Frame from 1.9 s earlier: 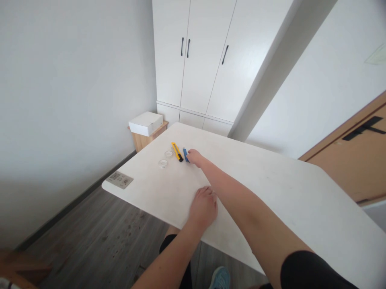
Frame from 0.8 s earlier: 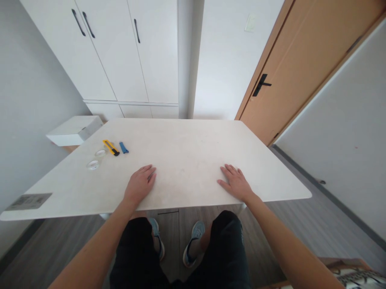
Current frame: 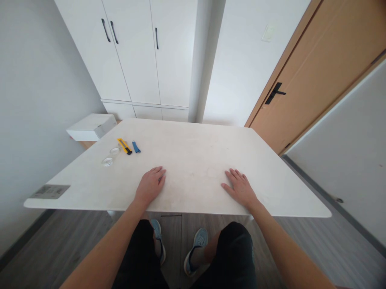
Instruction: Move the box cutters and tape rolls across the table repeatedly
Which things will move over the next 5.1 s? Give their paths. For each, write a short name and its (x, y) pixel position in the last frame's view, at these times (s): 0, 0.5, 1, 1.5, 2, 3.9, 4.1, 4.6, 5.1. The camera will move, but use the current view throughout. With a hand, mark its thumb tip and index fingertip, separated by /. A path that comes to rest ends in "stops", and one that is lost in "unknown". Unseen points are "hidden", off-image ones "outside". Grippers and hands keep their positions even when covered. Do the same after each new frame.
clear tape roll: (107, 161) (107, 161) (107, 161) (107, 161) (107, 161) (121, 144) (122, 140) (121, 142) (119, 143)
clear tape roll: (115, 150) (115, 150) (115, 150) (115, 150) (115, 150) (115, 150) (116, 141) (115, 144) (114, 144)

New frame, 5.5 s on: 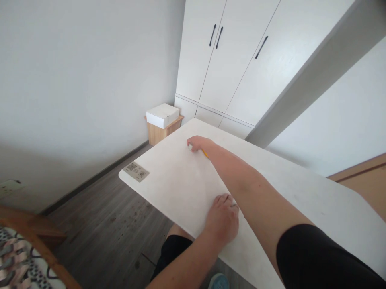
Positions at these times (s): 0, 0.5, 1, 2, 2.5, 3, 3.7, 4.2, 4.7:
clear tape roll: (191, 145) (294, 207) outside outside outside (306, 226) (299, 223) (299, 223) outside
clear tape roll: (191, 147) (296, 211) outside outside outside (309, 231) (300, 227) (300, 227) outside
thin clear tape roll: (191, 149) (291, 211) outside outside (385, 282) (303, 231) (297, 228) (297, 228) outside
right hand: (194, 150)/(188, 147) (294, 214)/(283, 202) outside outside outside/(371, 267) (310, 237)/(295, 219) (302, 234)/(288, 218) (300, 233)/(287, 217) outside/(375, 257)

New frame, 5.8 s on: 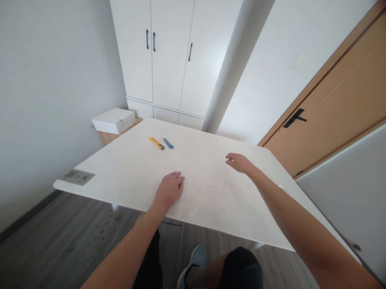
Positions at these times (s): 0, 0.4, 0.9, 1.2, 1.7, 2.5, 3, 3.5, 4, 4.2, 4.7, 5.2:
yellow box cutter: (157, 144) (157, 144) (156, 145) (205, 167) (281, 201) stops
blue box cutter: (168, 144) (168, 144) (168, 144) (168, 144) (168, 144) (168, 144) (170, 141) (228, 184) (285, 209) (284, 209) (295, 213) (295, 213)
right hand: (228, 161)/(226, 159) (162, 149)/(165, 149) (161, 148)/(163, 148) (214, 172)/(210, 169) (294, 208)/(286, 201) (189, 152)/(188, 154) (172, 144)/(171, 144) (236, 187)/(237, 185) (296, 215)/(290, 211) (295, 214)/(288, 210) (231, 198)/(230, 187) (218, 200)/(221, 186)

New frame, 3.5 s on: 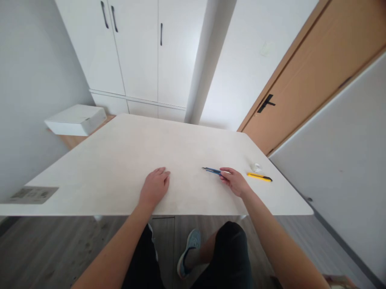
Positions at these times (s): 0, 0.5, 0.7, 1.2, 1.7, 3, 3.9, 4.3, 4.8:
yellow box cutter: (259, 177) (259, 177) (259, 177) (259, 177) (259, 177) (259, 177) (260, 181) (260, 183) (263, 162)
blue box cutter: (213, 171) (262, 184) (262, 183) (270, 185) (270, 185) (270, 185) (264, 186) (262, 186) (264, 166)
right hand: (221, 173)/(221, 170) (270, 187)/(266, 184) (270, 186)/(264, 184) (217, 184)/(216, 174) (205, 188)/(207, 174) (206, 188)/(207, 174) unknown

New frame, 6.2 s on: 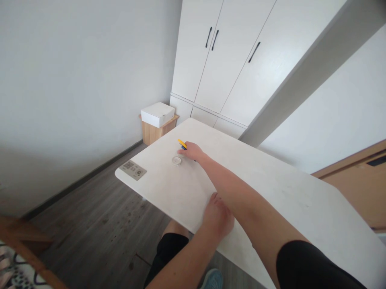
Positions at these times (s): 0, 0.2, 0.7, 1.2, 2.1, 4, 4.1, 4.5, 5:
yellow box cutter: (183, 144) (190, 138) (196, 150) (203, 162) stops
blue box cutter: (183, 148) (190, 142) (193, 152) (196, 162) stops
clear tape roll: (177, 160) (177, 160) (177, 160) (177, 160) (177, 160) (178, 152) (177, 152) (187, 138) (186, 139)
clear tape roll: (182, 153) (182, 153) (182, 153) (182, 153) (182, 153) hidden hidden (187, 140) (186, 141)
right hand: (179, 150)/(185, 148) (184, 145)/(191, 143) unknown

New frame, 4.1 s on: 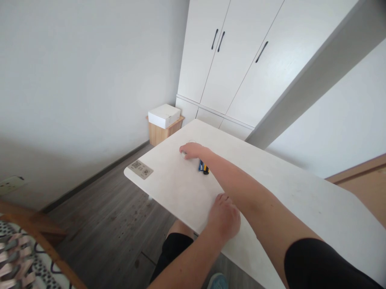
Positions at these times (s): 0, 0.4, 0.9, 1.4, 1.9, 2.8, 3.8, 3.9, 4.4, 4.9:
clear tape roll: (183, 153) (193, 139) (191, 141) (191, 141) (191, 141) (272, 215) (268, 212) (268, 212) (369, 252) (367, 257)
clear tape roll: hidden (193, 141) (191, 142) (191, 142) (191, 143) (271, 216) (266, 214) (267, 214) (366, 254) (365, 259)
thin clear tape roll: (193, 143) (193, 143) (193, 143) (192, 144) (191, 144) (273, 220) (268, 218) (268, 218) (368, 258) (367, 263)
right hand: (186, 157)/(181, 152) (195, 143)/(191, 137) (194, 146)/(189, 139) (194, 145)/(188, 141) (194, 146)/(189, 140) (279, 227)/(267, 211) (275, 225)/(263, 211) (276, 225)/(264, 211) (378, 267)/(358, 246) (375, 274)/(356, 253)

